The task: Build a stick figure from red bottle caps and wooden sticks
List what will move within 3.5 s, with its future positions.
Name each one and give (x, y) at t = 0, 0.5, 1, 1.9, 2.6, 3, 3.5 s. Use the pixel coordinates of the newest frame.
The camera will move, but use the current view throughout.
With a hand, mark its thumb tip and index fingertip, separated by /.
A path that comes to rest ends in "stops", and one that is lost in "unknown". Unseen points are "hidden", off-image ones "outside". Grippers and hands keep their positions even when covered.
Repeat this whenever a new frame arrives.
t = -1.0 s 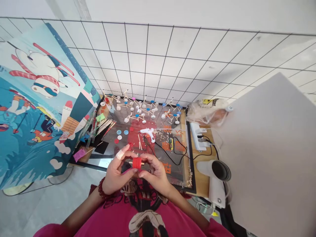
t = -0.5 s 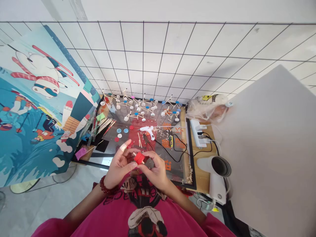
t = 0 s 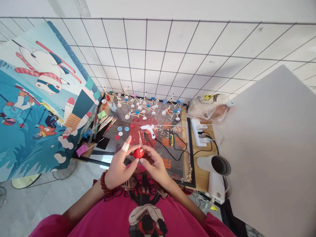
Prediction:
red bottle cap stack with wooden stick: (139, 153) (142, 152) (134, 158) (134, 160) (134, 162) (135, 159) (134, 152)
left hand: (138, 160)/(134, 138) (136, 156)/(128, 136) (128, 139)/(136, 133) (129, 142)/(133, 131) (131, 144)/(132, 133) (129, 142)/(133, 133) (127, 145)/(127, 138)
right hand: (141, 159)/(140, 148) (142, 158)/(143, 148) (136, 164)/(136, 156) (134, 165)/(137, 158) (134, 169)/(135, 158) (135, 166)/(137, 155) (134, 156)/(136, 150)

